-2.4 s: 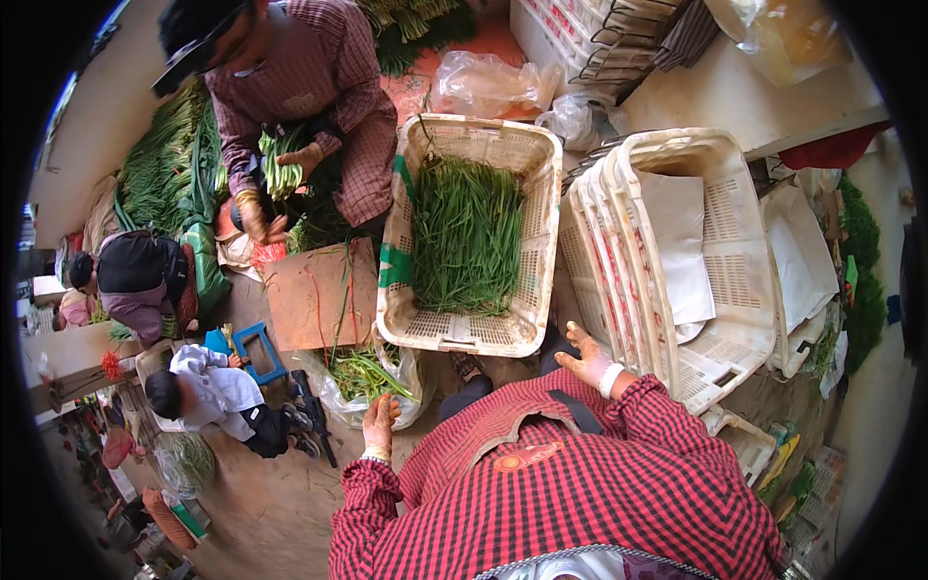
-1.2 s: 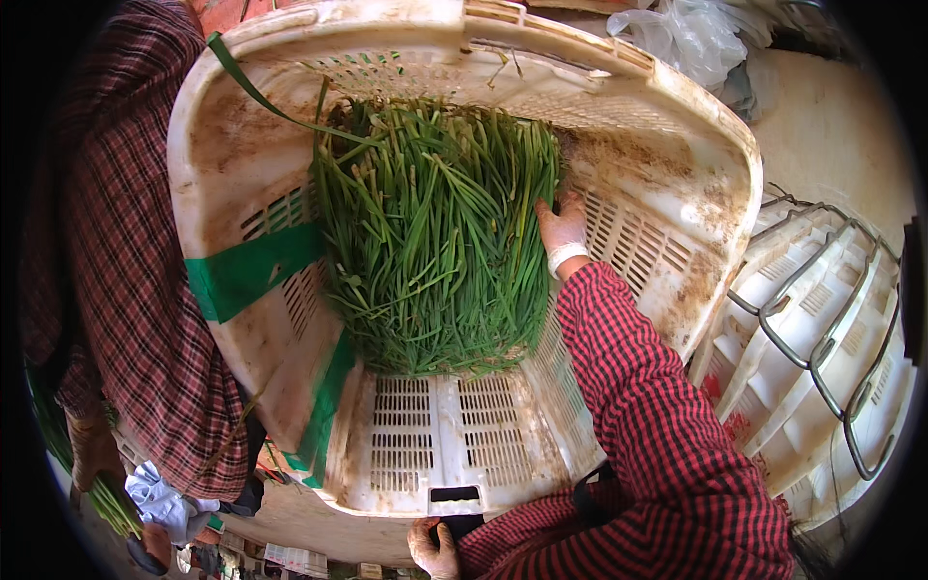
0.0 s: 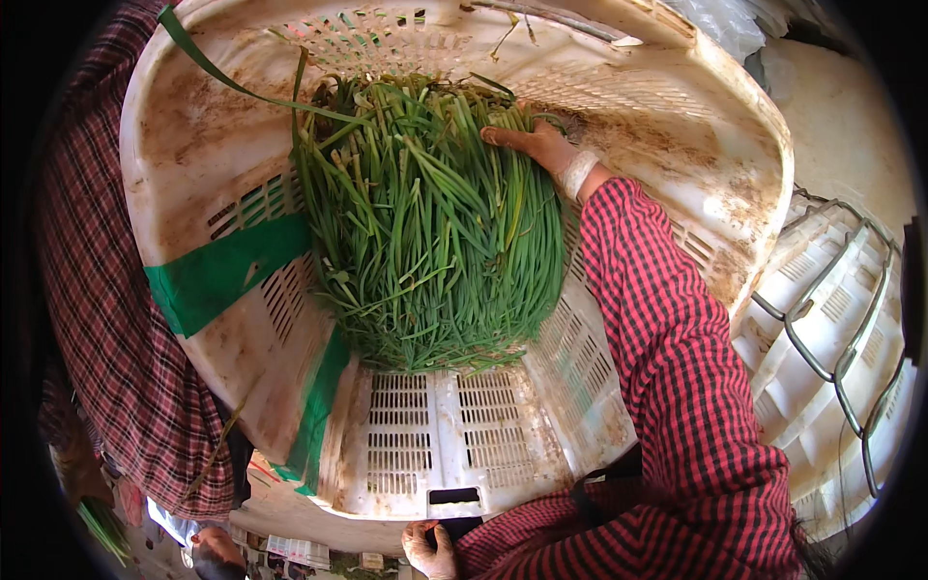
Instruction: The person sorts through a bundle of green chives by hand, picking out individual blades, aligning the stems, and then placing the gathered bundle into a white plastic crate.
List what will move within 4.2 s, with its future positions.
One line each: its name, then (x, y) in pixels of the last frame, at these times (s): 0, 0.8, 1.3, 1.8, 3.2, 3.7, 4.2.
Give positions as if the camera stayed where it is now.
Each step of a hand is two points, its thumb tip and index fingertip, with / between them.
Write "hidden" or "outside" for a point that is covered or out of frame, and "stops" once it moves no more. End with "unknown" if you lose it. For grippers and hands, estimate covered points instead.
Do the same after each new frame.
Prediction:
bunch of green chives: (525, 203) (505, 227) (472, 248) (450, 288) (420, 340) (382, 484) outside
left hand: (440, 531)/(435, 526) (427, 526)/(425, 525) (497, 312)/(394, 238) (466, 255)/(411, 220) (403, 310)/(361, 291) (313, 551)/(253, 526) unknown
right hand: (482, 138)/(503, 122) (464, 183)/(492, 153) (447, 246)/(454, 184) (450, 230)/(469, 168) (380, 286)/(355, 279) (353, 230)/(352, 204) outside

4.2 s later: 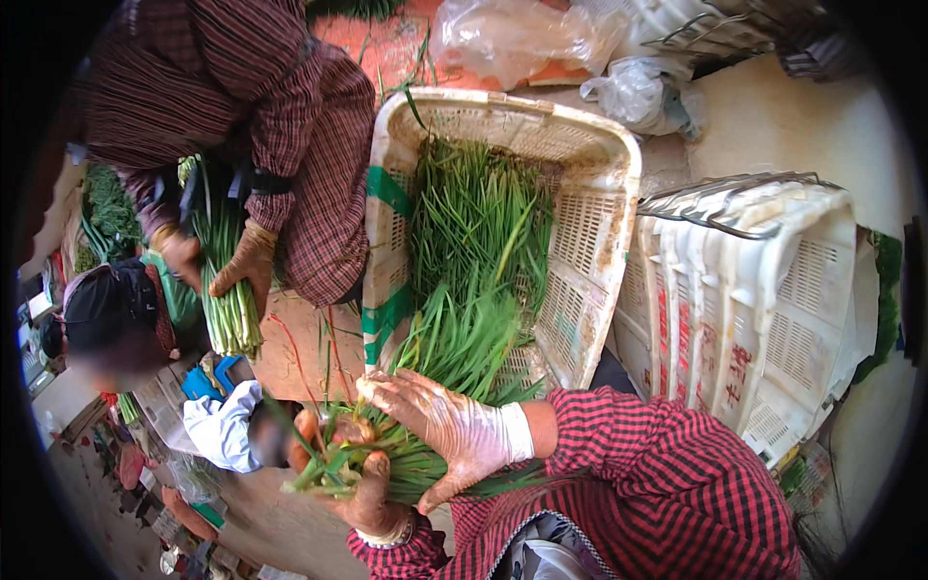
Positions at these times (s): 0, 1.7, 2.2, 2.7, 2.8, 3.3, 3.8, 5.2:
bunch of green chives: (420, 406) (579, 496) (550, 454) (576, 475) (582, 490) (566, 567) (590, 569) (653, 578)
left hand: (376, 466)/(296, 414) (588, 474)/(591, 473) (553, 437)/(551, 434) (563, 506)/(566, 503) (559, 531)/(559, 523) outside outside outside
right hand: (428, 504)/(368, 384) (570, 515)/(594, 482) (546, 457)/(560, 453) (597, 509)/(587, 497) (626, 505)/(605, 489) (651, 559)/(656, 534) (684, 575)/(682, 573) outside

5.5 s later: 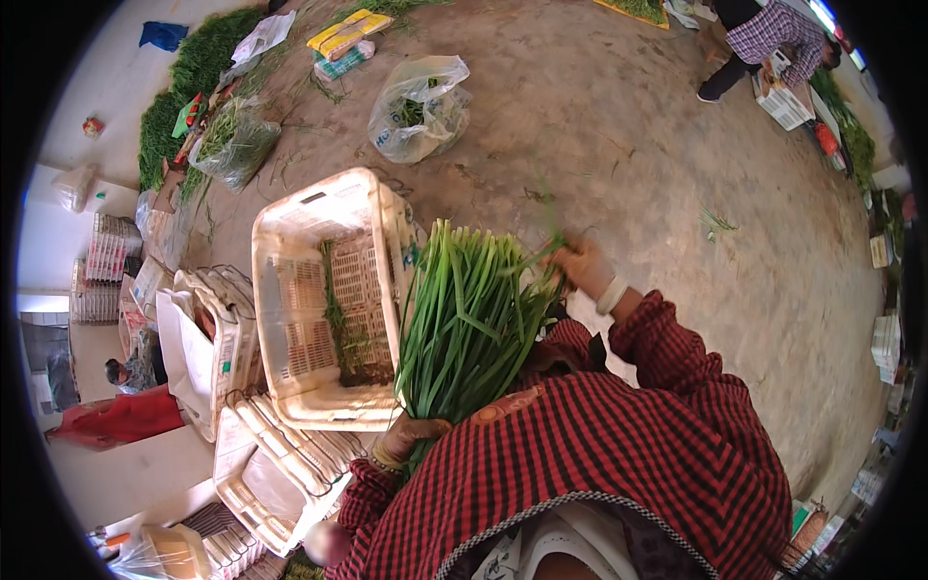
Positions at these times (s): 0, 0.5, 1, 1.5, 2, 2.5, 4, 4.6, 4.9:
bunch of green chives: (464, 326) (514, 211) (497, 107) (457, 40) (397, 66) (330, 96) (207, 167) (178, 164) (162, 179)
left hand: (440, 426)/(447, 420) (498, 285)/(503, 286) (486, 160)/(484, 155) (462, 65)/(458, 66) (415, 86)/(406, 91) (344, 110)/(338, 119) (194, 198)/(194, 184) (164, 197)/(163, 179) (153, 210)/(148, 191)
right hand: (547, 249)/(547, 249) (541, 139)/(526, 126) (548, 21)/(543, 27) (471, 11)/(472, 4) (407, 22)/(406, 20) (324, 63)/(323, 66) (217, 115)/(226, 117) (204, 100)/(207, 102) (197, 101)/(202, 93)

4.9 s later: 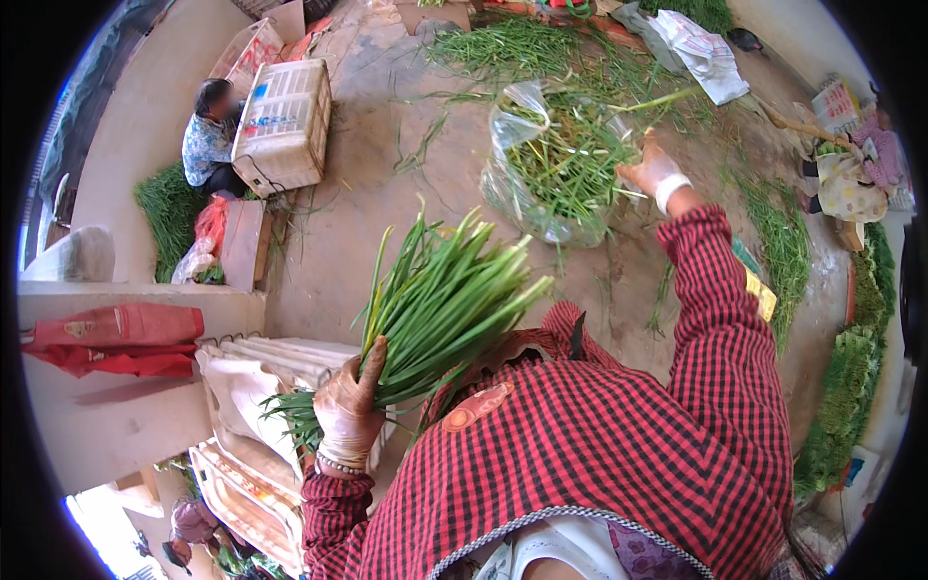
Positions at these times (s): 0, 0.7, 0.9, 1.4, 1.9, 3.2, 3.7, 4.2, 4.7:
bunch of green chives: (432, 319) (356, 201) (359, 149) (382, 57) outside outside outside outside outside
left hand: (374, 388)/(383, 341) (298, 241)/(317, 206) (301, 186)/(322, 150) (323, 88)/(353, 55) (346, 5)/outside outside outside outside outside
right hand: (617, 157)/(631, 140) (457, 151)/(465, 151) (496, 96)/(511, 99) (474, 44)/(478, 48) outside outside outside outside outside

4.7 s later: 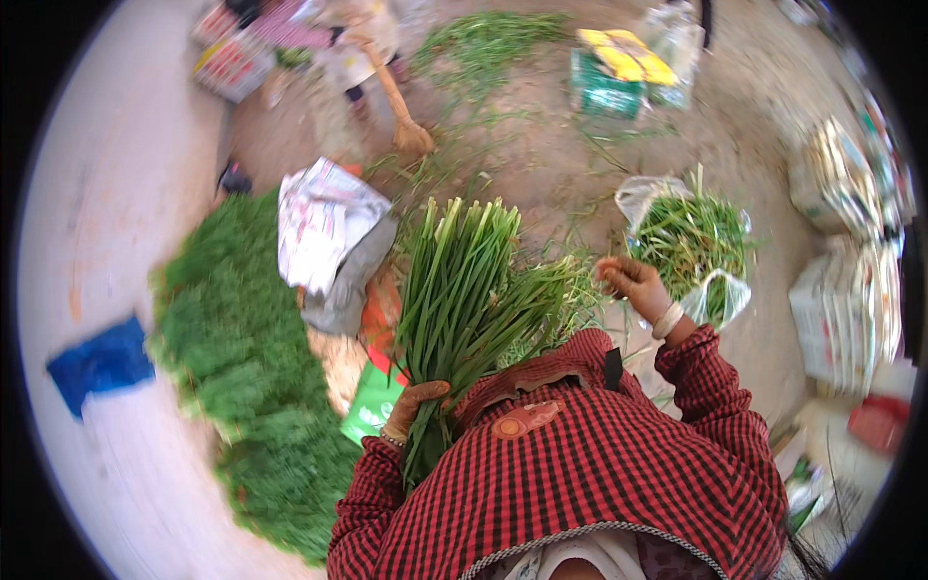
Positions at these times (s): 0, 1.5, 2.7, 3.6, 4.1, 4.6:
bunch of green chives: (457, 312) (581, 394) (542, 378) (485, 382) (486, 364) (489, 364)
left hand: (435, 385)/(443, 382) (520, 407)/(543, 376) (524, 370)/(525, 362) (437, 356)/(453, 356) (433, 343)/(434, 347) (436, 343)/(440, 354)
right hand: (609, 271)/(600, 264) (641, 445)/(660, 433) (577, 382)/(578, 380) (537, 458)/(543, 450) (512, 443)/(534, 445) (510, 420)/(515, 420)

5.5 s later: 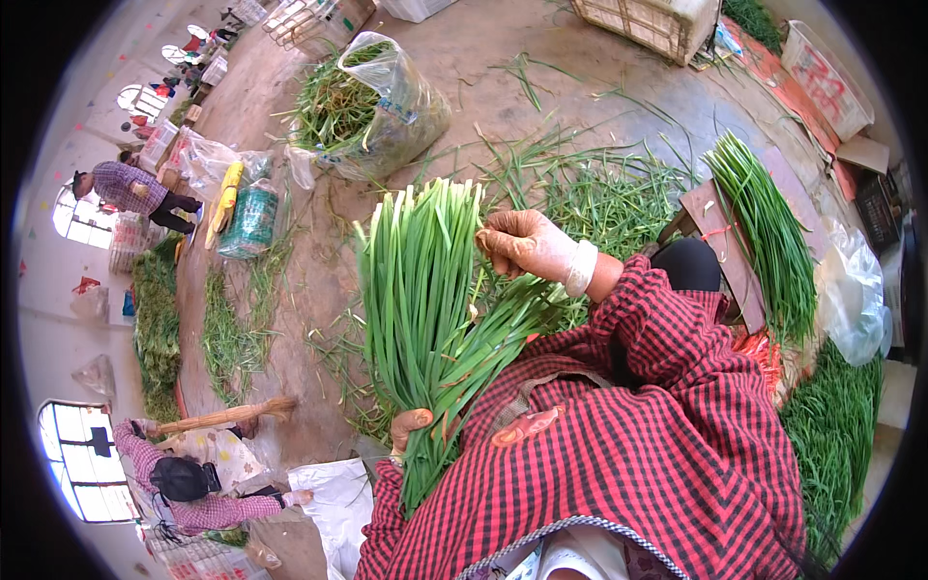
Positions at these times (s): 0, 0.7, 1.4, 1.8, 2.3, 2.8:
bunch of green chives: (431, 319) (412, 373) (429, 378) (428, 373) stops
left hand: (417, 417)/(443, 409) (408, 437)/(427, 424) (418, 447)/(437, 452) (412, 450)/(434, 450) (426, 445)/(438, 447) (430, 441)/(439, 442)
right hand: (478, 239)/(482, 254) (510, 322)/(515, 313) (511, 319)/(504, 310) (519, 272)/(526, 242) (537, 253)/(541, 247) (511, 324)/(520, 337)

